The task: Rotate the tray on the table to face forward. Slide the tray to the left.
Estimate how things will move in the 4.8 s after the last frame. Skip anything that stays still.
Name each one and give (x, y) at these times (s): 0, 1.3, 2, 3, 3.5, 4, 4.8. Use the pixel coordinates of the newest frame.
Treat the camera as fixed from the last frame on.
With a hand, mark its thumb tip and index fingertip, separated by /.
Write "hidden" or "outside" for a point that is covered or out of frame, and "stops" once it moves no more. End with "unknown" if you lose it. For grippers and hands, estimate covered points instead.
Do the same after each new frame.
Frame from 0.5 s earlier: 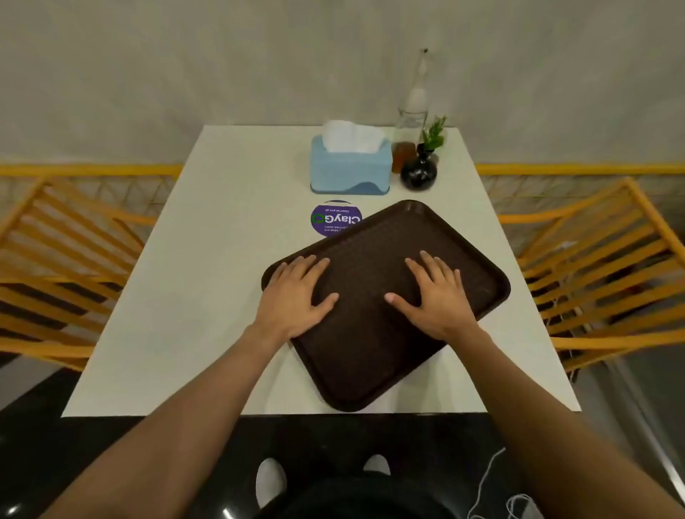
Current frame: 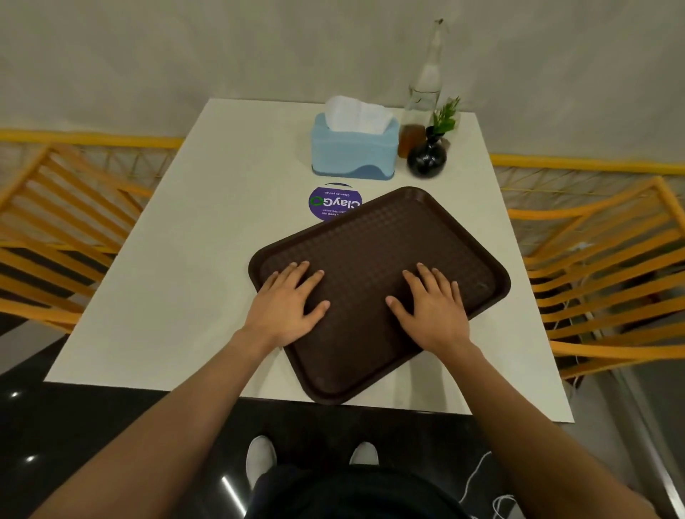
dark brown serving tray: (375, 285) (320, 291) (255, 286) (232, 243) (228, 233) (225, 246) (228, 238)
left hand: (326, 300)/(319, 269) (226, 289)/(230, 268) (148, 316)/(147, 289) (133, 257)/(134, 236) (136, 253)/(135, 230) (131, 269)/(128, 241) (134, 262)/(133, 236)
right hand: (391, 295)/(406, 271) (390, 301)/(411, 279) (321, 275)/(334, 252) (287, 228)/(301, 207) (262, 239)/(285, 215) (258, 269)/(292, 242) (260, 261)/(295, 235)

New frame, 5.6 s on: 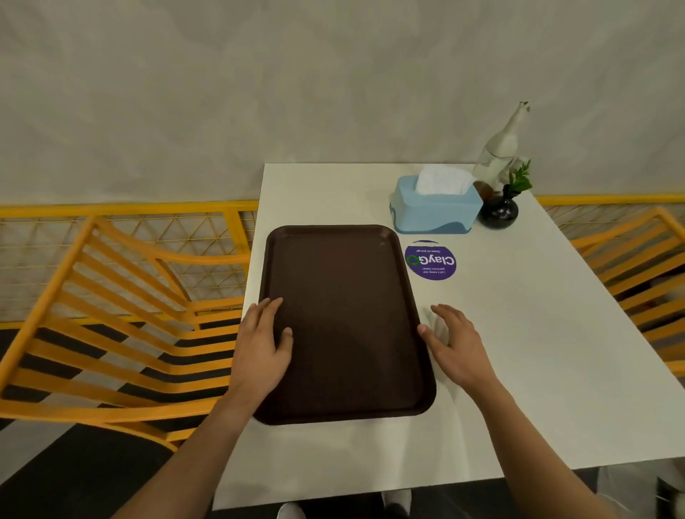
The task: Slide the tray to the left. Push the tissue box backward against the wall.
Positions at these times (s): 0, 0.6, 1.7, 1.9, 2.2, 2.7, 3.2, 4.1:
light blue tissue box: (436, 203) (436, 203) (439, 201) (436, 200) (418, 185) (333, 170) (298, 179) (298, 160)
left hand: (288, 328)/(277, 298) (413, 234)/(392, 213) (422, 214)/(407, 196) (418, 211)/(404, 192) (398, 197)/(384, 176) (312, 181)/(299, 160) (279, 190)/(265, 169) (279, 183)/(266, 170)
right hand: (421, 324)/(433, 306) (468, 238)/(479, 220) (457, 222)/(470, 209) (453, 219)/(467, 206) (435, 205)/(452, 190) (353, 186)/(373, 168) (318, 191)/(334, 176) (321, 173)/(333, 162)

